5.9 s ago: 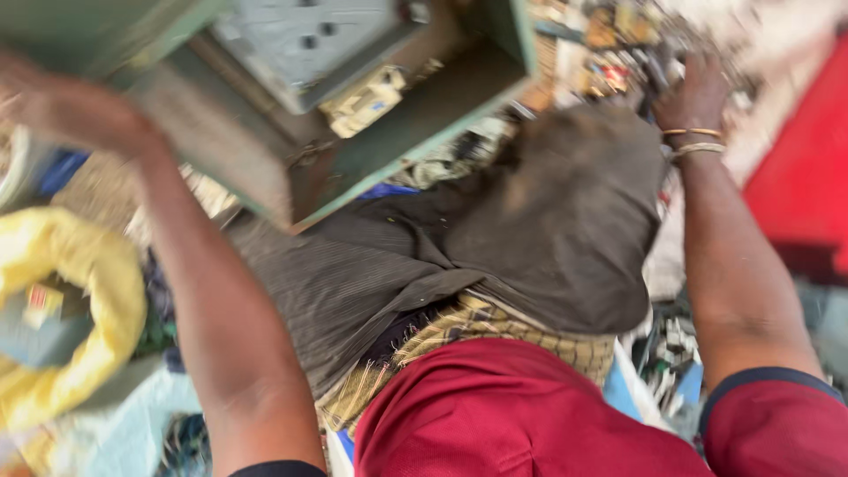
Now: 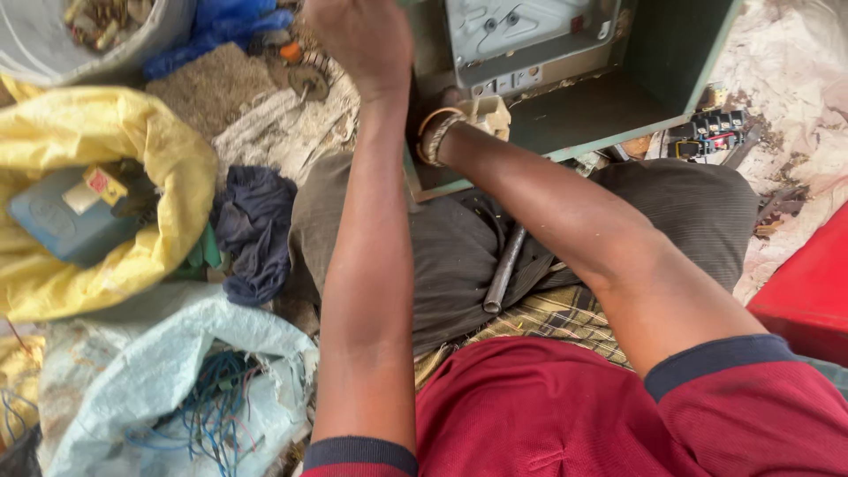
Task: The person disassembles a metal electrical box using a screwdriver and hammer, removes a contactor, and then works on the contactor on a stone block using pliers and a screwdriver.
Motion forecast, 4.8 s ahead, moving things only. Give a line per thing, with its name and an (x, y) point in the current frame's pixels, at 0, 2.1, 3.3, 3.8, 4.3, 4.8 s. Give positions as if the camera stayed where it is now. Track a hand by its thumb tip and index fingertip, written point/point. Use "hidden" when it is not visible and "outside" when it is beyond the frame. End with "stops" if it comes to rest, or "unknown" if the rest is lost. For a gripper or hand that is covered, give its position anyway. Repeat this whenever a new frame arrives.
green metal electrical box: (556, 66) (456, 19) outside outside hidden hidden
cream plastic block: (485, 119) hidden (787, 128) stops
left hand: outside (223, 28)/outside (367, 152)/(359, 107) outside (737, 66)/outside (414, 156)/(387, 114)
right hand: (423, 149)/(411, 130) (646, 14)/outside (744, 13)/(715, 4) outside unknown

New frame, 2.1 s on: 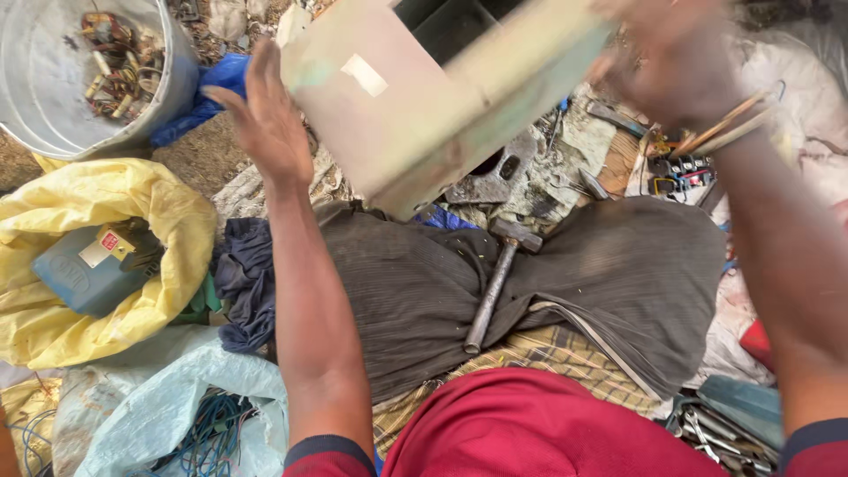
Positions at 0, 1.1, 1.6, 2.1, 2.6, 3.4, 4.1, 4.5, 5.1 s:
green metal electrical box: (431, 80) (490, 49) outside hidden hidden hidden hidden hidden hidden
black contactor with wires and brass plate: (678, 167) (678, 167) (678, 167) (678, 167) (678, 167) (661, 147) (510, 133) (491, 135) (491, 135)
cream plastic block: hidden (767, 161) (767, 161) (767, 161) (767, 161) (767, 161) (767, 161) (744, 150) (711, 134)
small whitish plastic piece: hidden hidden hidden (758, 113) (758, 113) (758, 113) (758, 113) (735, 130) (726, 84)
left hand: (218, 103)/(260, 40) (353, 202)/(348, 157) outside (687, 122)/(692, 19) (400, 200)/(375, 162) (311, 253)/(312, 248) (302, 255)/(302, 253) (279, 262)/(283, 261) (388, 237)/(385, 224)
right hand: (604, 71)/(618, 20) (708, 59)/(682, 49) outside unknown

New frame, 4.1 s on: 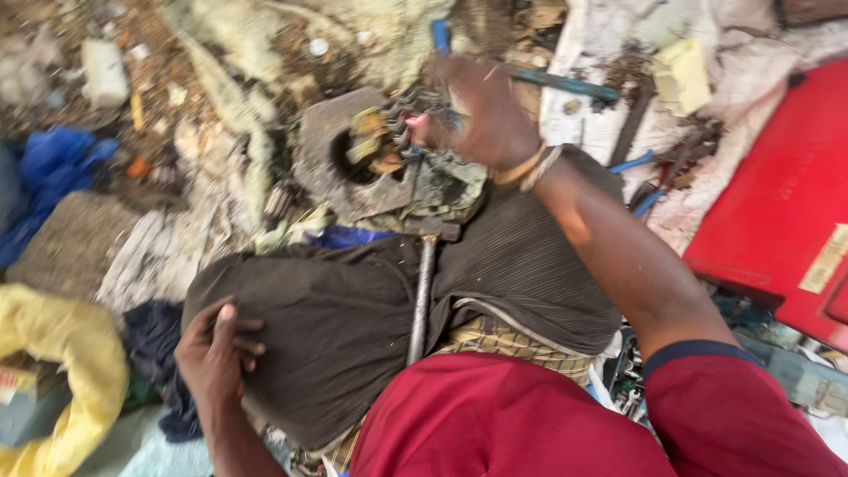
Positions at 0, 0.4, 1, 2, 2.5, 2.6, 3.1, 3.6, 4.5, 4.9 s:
black contactor with wires and brass plate: (387, 136) (362, 151) (362, 151) (362, 151) (362, 151) (362, 151) (362, 151) (383, 134) (370, 162) (370, 162)
cream plastic block: (681, 76) (655, 67) (618, 56) (342, 292) (407, 254) (436, 246) hidden hidden hidden hidden
small whitish plastic piece: (666, 20) (652, 32) (611, 13) hidden hidden hidden hidden hidden hidden hidden
blue-handled screwdriver: (441, 44) (441, 44) (441, 44) (441, 44) (441, 44) (441, 44) (441, 44) (441, 44) (441, 44) (454, 62)
left hand: (229, 309)/(232, 302) (213, 318)/(219, 311) (313, 261)/(308, 245) (287, 290)/(320, 270) (381, 254)/(386, 237) (408, 248)/(408, 227) (344, 193)/(331, 180) (382, 159)/(363, 136) (250, 197)/(225, 175) (265, 204)/(251, 193)
right hand: (440, 121)/(448, 52) (609, 61)/outside (564, 74)/(641, 3) outside (444, 277)/(427, 210) (465, 262)/(457, 211) (750, 218)/(778, 195) (429, 142)/(457, 88) (446, 191)/(442, 167) (441, 78)/(465, 46)

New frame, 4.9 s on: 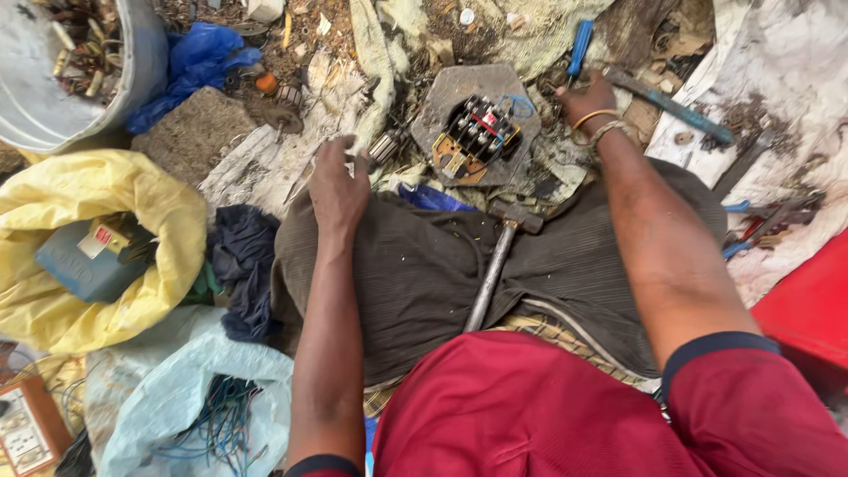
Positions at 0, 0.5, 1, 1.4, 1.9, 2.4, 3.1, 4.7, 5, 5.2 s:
black contactor with wires and brass plate: (476, 134) (476, 134) (485, 128) (474, 126) (476, 132) (470, 128) (444, 131) (464, 121) stops
blue-handled screwdriver: (575, 66) (599, 128) (563, 169) (585, 193) (547, 203) (522, 204) (627, 106) hidden hidden hidden
yellow-handled screwdriver: hidden hidden hidden hidden hidden hidden hidden hidden (667, 176) (527, 194)
yellow-handled pliers: hidden hidden hidden hidden hidden hidden (771, 240) (735, 255) stops
left hand: (360, 148)/(350, 135) (394, 147)/(390, 138) (478, 178)/(467, 135) (492, 162)/(468, 152) (488, 184)/(468, 164) (483, 172)/(462, 149) (458, 172)/(433, 162) (464, 184)/(447, 156) (454, 183)/(440, 153) (449, 169)/(436, 134)
right hand: (550, 80)/(582, 56) (570, 132)/(585, 113) (545, 175)/(555, 163) (587, 197)/(601, 188) (562, 213)/(568, 207) (519, 215)/(527, 200) (745, 217)/(754, 226) (783, 159)/(778, 158) (664, 149)/(645, 153) (532, 204)/(525, 195)

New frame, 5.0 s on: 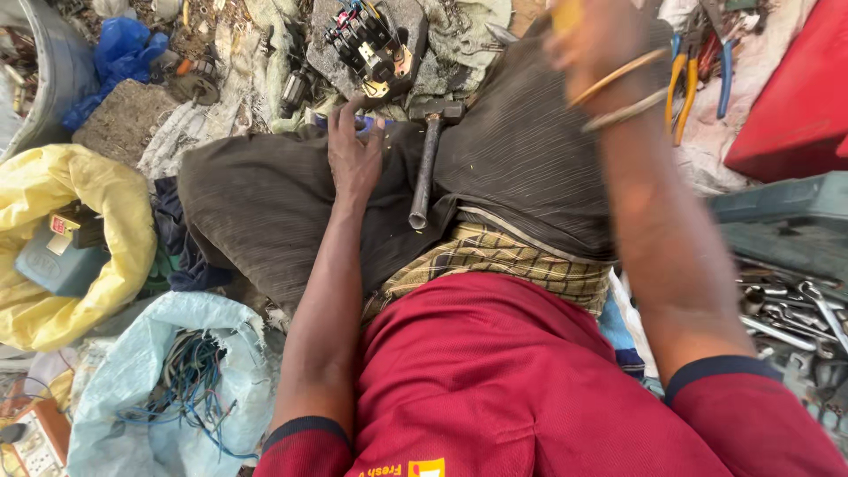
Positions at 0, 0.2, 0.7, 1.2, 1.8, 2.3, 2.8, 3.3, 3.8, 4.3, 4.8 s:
yellow-handled screwdriver: (567, 16) (454, 101) (472, 109) (466, 115) (465, 151) (447, 149) (438, 145) (436, 139) (439, 141) (447, 133) (456, 113)
left hand: (382, 115)/(360, 89) (379, 107)/(354, 75) (404, 66)/(397, 71) (396, 71)/(400, 69) (404, 90)/(367, 13) (394, 106)/(368, 11) (394, 103)/(363, 11) (394, 103)/(361, 11) (394, 112)/(366, 15) (393, 105)/(370, 16) (396, 98)/(371, 19)
right hand: outside/(536, 1) (460, 108)/(454, 104) (473, 115)/(471, 102) (463, 120)/(463, 108) (463, 159)/(466, 138) (449, 166)/(449, 140) (443, 162)/(443, 136) (439, 161)/(436, 133) (435, 147)/(436, 132) (446, 143)/(449, 142) (464, 127)/(466, 96)

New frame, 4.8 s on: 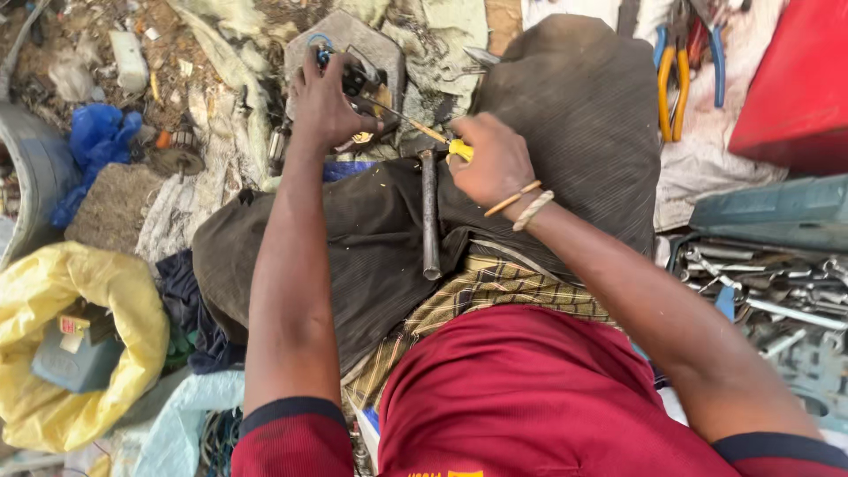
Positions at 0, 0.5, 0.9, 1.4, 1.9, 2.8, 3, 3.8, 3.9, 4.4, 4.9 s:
black contactor with wires and brass plate: (347, 80) (351, 78) (348, 77) (355, 84) (354, 87) (359, 88) (358, 89) (355, 91) (355, 91) (343, 91) (311, 96)
yellow-handled screwdriver: (448, 143) (462, 98) (467, 75) (462, 77) (458, 74) (458, 73) (465, 75) (507, 51) (505, 51) (504, 46) (500, 46)
left hand: (381, 129)/(343, 55) (405, 91)/(335, 57) (399, 91)/(329, 56) (385, 125)/(351, 38) (377, 115)/(354, 63) (375, 128)/(358, 65) (375, 128)/(358, 67) (369, 128)/(352, 73) (371, 128)/(351, 77) (342, 69)/(337, 64) (337, 74)/(339, 74)
right hand: (458, 155)/(455, 125) (479, 91)/(491, 85) (489, 74)/(502, 63) (477, 80)/(493, 68) (475, 91)/(486, 71) (475, 85)/(486, 66) (491, 72)/(502, 62) (552, 43)/(546, 52) (550, 44)/(544, 53) (548, 41)/(543, 49) (542, 41)/(536, 48)

